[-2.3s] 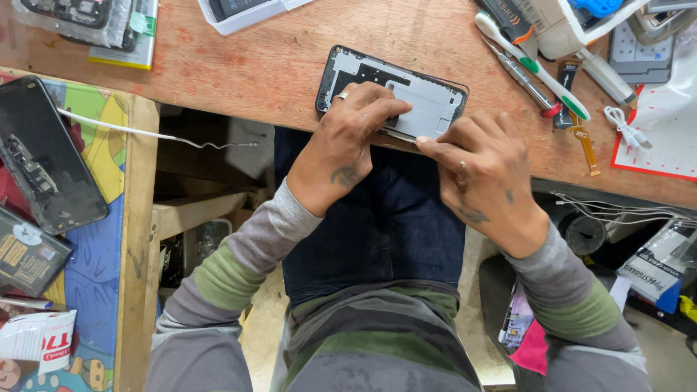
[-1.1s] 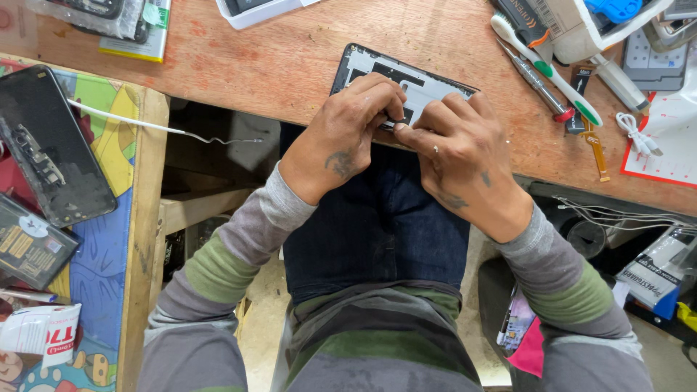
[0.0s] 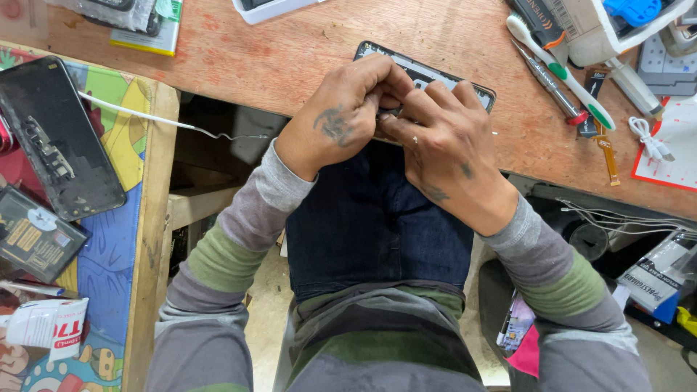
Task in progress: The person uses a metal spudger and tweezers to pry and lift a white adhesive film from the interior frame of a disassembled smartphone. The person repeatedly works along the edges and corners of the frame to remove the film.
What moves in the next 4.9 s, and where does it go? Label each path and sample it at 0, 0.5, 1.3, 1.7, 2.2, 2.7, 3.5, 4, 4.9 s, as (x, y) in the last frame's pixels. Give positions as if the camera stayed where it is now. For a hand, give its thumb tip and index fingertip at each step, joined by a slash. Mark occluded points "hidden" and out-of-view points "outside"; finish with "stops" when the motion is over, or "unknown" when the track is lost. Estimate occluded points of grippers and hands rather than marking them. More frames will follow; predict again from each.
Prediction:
metal tweezers: hidden hidden (475, 140) (490, 137) (485, 149) (480, 159) (485, 157) (487, 158) (493, 172)
left hand: (378, 87)/(406, 89) (375, 75)/(404, 87) (391, 136)/(405, 116) (422, 150)/(412, 143) (413, 191)/(386, 184) (420, 163)/(419, 147) (422, 147)/(428, 146) (420, 188)/(381, 192) (425, 157)/(424, 131)
right hand: (405, 138)/(379, 121) (397, 139)/(375, 118) (440, 145)/(435, 128) (467, 137)/(467, 118) (464, 138)/(463, 125) (452, 157)/(460, 150) (451, 156)/(459, 147) (449, 156)/(458, 148) (453, 157)/(469, 153)

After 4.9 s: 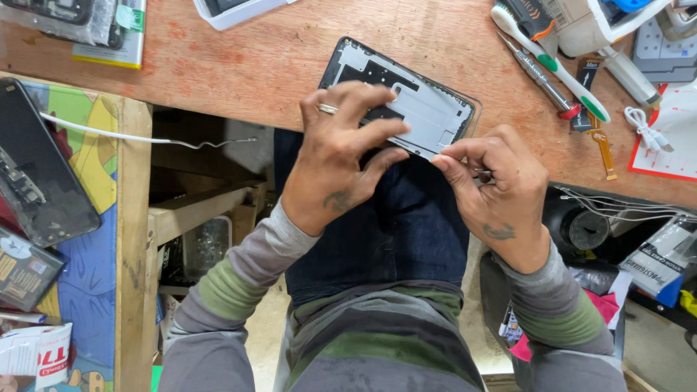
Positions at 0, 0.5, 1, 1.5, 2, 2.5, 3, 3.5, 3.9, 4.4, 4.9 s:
black smartphone frame with grey plate: (395, 99) (391, 104) (376, 121) (369, 122) (363, 122) (369, 118) (374, 119) (370, 122) stops
metal tweezers: (479, 171) (497, 151) (515, 132) (507, 158) (465, 145) (493, 152) (480, 176) (474, 175) (477, 174) (475, 174) (470, 162)
left hand: (407, 159)/(404, 132) (426, 134)/(426, 118) (421, 84)/(404, 84) (411, 83)/(399, 74) (429, 173)/(394, 72) (420, 145)/(388, 74) (422, 133)/(391, 71) (419, 137)/(384, 78) stops
right hand: (437, 157)/(453, 153) (509, 142)/(512, 93) (517, 139)/(515, 112) (481, 150)/(501, 117) (440, 129)/(453, 99) (480, 140)/(487, 124) (462, 150)/(474, 152) (456, 146)/(467, 151) (459, 147)/(472, 153) (457, 145)/(467, 150) (449, 138)/(461, 139)

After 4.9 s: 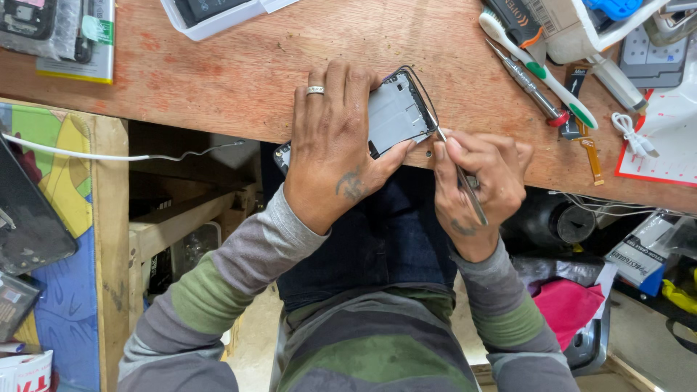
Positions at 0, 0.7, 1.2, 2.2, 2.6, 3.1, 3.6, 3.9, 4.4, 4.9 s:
metal tweezers: (460, 169) (468, 168) (463, 177) (460, 170) (450, 148) (451, 146) (450, 131) (473, 160) (466, 171) (461, 161)
left hand: (410, 144)/(373, 85) (408, 148)/(372, 82) (414, 156)/(380, 80) (409, 155)/(383, 82) (412, 157)/(380, 79) stops
right hand: (438, 143)/(451, 145) (443, 143)/(455, 145) (445, 153)/(459, 156) (443, 146)/(455, 153) (429, 123)/(440, 129) (434, 122)/(442, 125) (431, 112)/(439, 110) (451, 134)/(464, 137) (444, 144)/(457, 149) (440, 137)/(450, 139)

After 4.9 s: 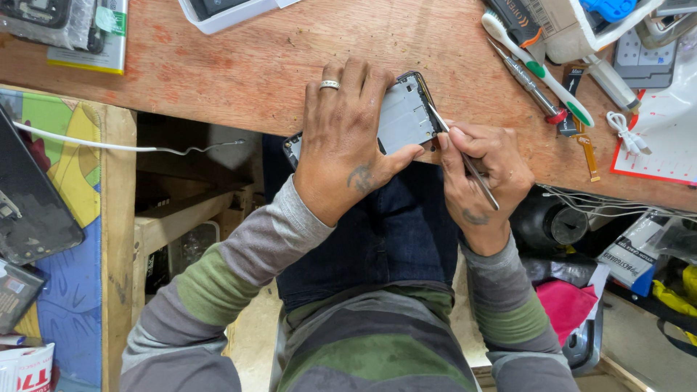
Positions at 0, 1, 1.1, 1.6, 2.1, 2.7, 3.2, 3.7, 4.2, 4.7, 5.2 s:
metal tweezers: (464, 157) (485, 144) (476, 134) (485, 125) (493, 124) (490, 129) (485, 125) (486, 127) (499, 129) (456, 160) (456, 158)
left hand: (418, 154)/(385, 81) (413, 133)/(398, 72) (413, 121)/(406, 93) (426, 104)/(417, 98) (426, 115)/(445, 68) (397, 85)/(422, 70) (423, 99)/(425, 88) (415, 105)/(421, 91) (416, 81)/(421, 80) stops
right hand: (443, 134)/(454, 136) (459, 134)/(459, 126) (431, 128)/(449, 120) (441, 115)/(457, 115) (447, 119)/(465, 117) (444, 115)/(463, 113) (441, 114)/(457, 116) (443, 117)/(459, 113) (487, 131)/(509, 86) (449, 145)/(451, 137) (446, 142)/(450, 138)

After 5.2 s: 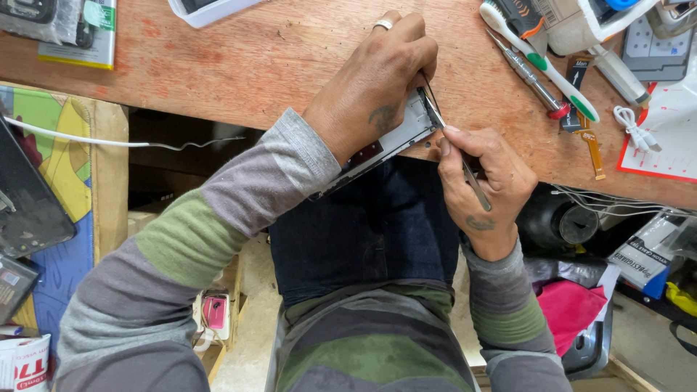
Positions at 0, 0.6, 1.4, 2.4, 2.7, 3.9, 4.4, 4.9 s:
metal tweezers: (457, 154) (456, 151) (468, 132) (483, 120) (467, 122) (484, 137) (459, 143) (460, 141)
left hand: (415, 74)/(418, 75) (414, 76)/(418, 77) (405, 74)/(422, 70) (406, 72)/(436, 42) (403, 63)/(430, 31) (404, 162)/(394, 74) (410, 168)/(396, 74) (408, 169)/(396, 77)
right hand: (447, 137)/(451, 133) (447, 134)/(449, 125) (457, 120)/(456, 108) (458, 114)/(467, 99) (446, 111)/(454, 99) (479, 134)/(481, 99) (449, 129)/(457, 123) (449, 128)/(452, 120)

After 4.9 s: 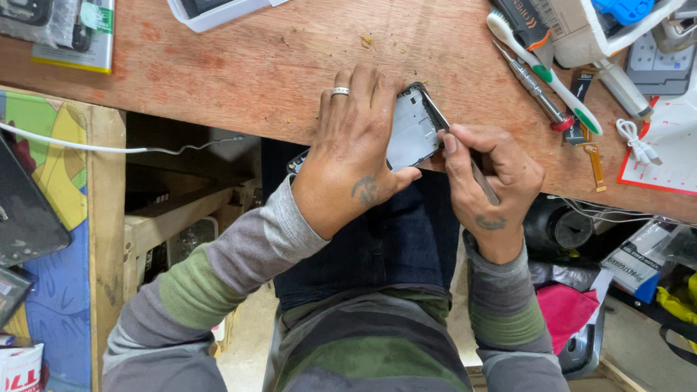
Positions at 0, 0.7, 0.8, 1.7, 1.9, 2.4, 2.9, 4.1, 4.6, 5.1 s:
black smartphone frame with grey plate: (368, 139) (369, 139) (367, 140) (362, 139) (363, 138) (366, 138) (360, 137) (361, 133) (355, 131) (359, 126)
metal tweezers: (462, 150) (464, 141) (451, 153) (452, 154) (451, 151) (461, 141) (476, 141) (483, 122) (492, 122) (488, 113)
left hand: (408, 176)/(400, 84) (410, 171)/(403, 83) (413, 168)/(400, 84) (408, 167)/(399, 91) (406, 166)/(393, 98) (404, 171)/(402, 90) (404, 174)/(405, 86) (398, 172)/(415, 91) (387, 171)/(417, 100) (378, 169)/(423, 102)
right hand: (452, 138)/(455, 129) (452, 133)/(462, 126) (436, 144)/(447, 141) (440, 141)/(450, 140) (441, 140)/(449, 139) (445, 133)/(453, 122) (470, 130)/(476, 126) (471, 120)/(474, 107) (482, 125)/(490, 116) (475, 121)/(482, 113)

